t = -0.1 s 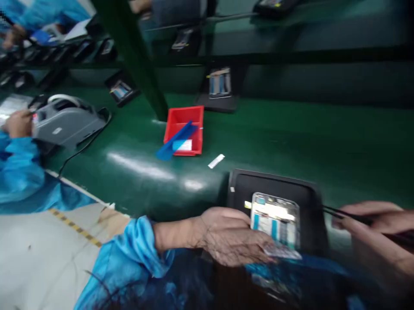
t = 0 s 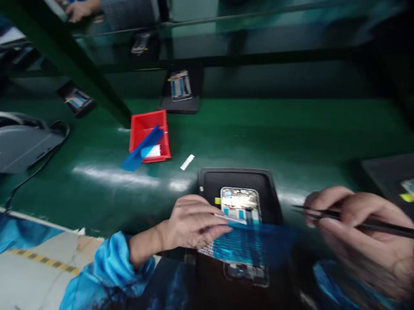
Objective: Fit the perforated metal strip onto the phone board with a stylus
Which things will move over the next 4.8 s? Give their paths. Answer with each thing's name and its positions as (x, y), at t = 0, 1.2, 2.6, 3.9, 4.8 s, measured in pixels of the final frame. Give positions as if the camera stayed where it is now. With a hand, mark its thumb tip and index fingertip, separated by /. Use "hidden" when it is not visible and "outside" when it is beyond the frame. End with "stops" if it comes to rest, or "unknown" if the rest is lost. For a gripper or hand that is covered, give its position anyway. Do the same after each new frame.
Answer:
black tweezers (stylus): (359, 221) (284, 242) hidden hidden (326, 217)
perforated strip sheet with blue film: (239, 239) (239, 226) (236, 231) (237, 235) (240, 244)
left hand: (233, 234)/(226, 231) (244, 227)/(234, 219) (236, 223)/(230, 222) (236, 227)/(232, 226) (240, 237)/(235, 238)
right hand: (313, 211)/(340, 228) (276, 241)/(272, 233) unknown

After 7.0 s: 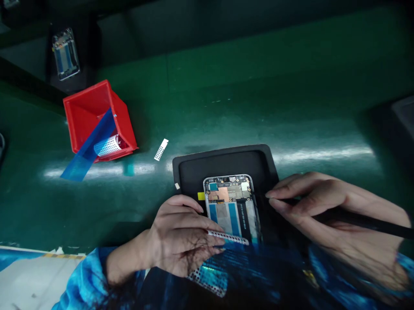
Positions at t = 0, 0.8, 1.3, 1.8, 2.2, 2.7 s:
black tweezers (stylus): (336, 215) (337, 228) (328, 101) outside (355, 291) (296, 265)
perforated strip sheet with blue film: (226, 255) (214, 268) (212, 298) (218, 226) (228, 232) (226, 231)
black tray with open phone: (230, 211) (232, 221) (237, 199) (213, 27) stops
left hand: (224, 249)/(221, 248) (214, 264)/(210, 254) (203, 304)/(202, 271) (214, 212)/(209, 214) (226, 218)/(216, 220) (227, 222)/(220, 222)
right hand: (269, 202)/(296, 222) (290, 209)/(291, 193) unknown

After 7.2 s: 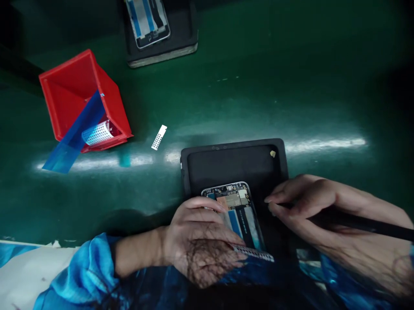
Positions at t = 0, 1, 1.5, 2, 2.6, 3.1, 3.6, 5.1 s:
black tweezers (stylus): (340, 219) (338, 221) (367, 231) (339, 282) (339, 282) (336, 284) hidden (328, 212)
perforated strip sheet with blue film: (252, 261) (253, 261) (246, 253) (243, 252) (241, 249) stops
left hand: (233, 258)/(233, 262) (230, 259)/(238, 266) (236, 249)/(238, 252) (239, 246)/(233, 244) (236, 242)/(233, 241) (241, 249)/(233, 243) (240, 244)/(233, 241) (239, 244)/(238, 243)
right hand: (268, 207)/(296, 226) (267, 207)/(294, 229) (300, 218)/(344, 243) (289, 255)/(304, 293) (274, 249)/(283, 274) (277, 257)/(293, 295) unknown

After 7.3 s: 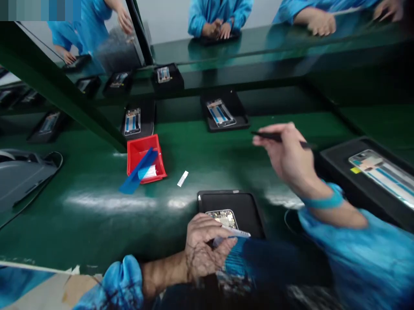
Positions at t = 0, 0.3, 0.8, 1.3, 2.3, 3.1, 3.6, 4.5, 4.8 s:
black tweezers (stylus): (279, 138) (302, 242) (292, 245) (289, 242) (288, 247) (282, 238) (281, 237) (280, 237) (278, 227)
right hand: (277, 120)/(261, 130) (263, 239)/(278, 250) (267, 239)/(270, 255) (273, 241)/(273, 259) (276, 242)/(275, 262) (263, 231)/(272, 251) unknown

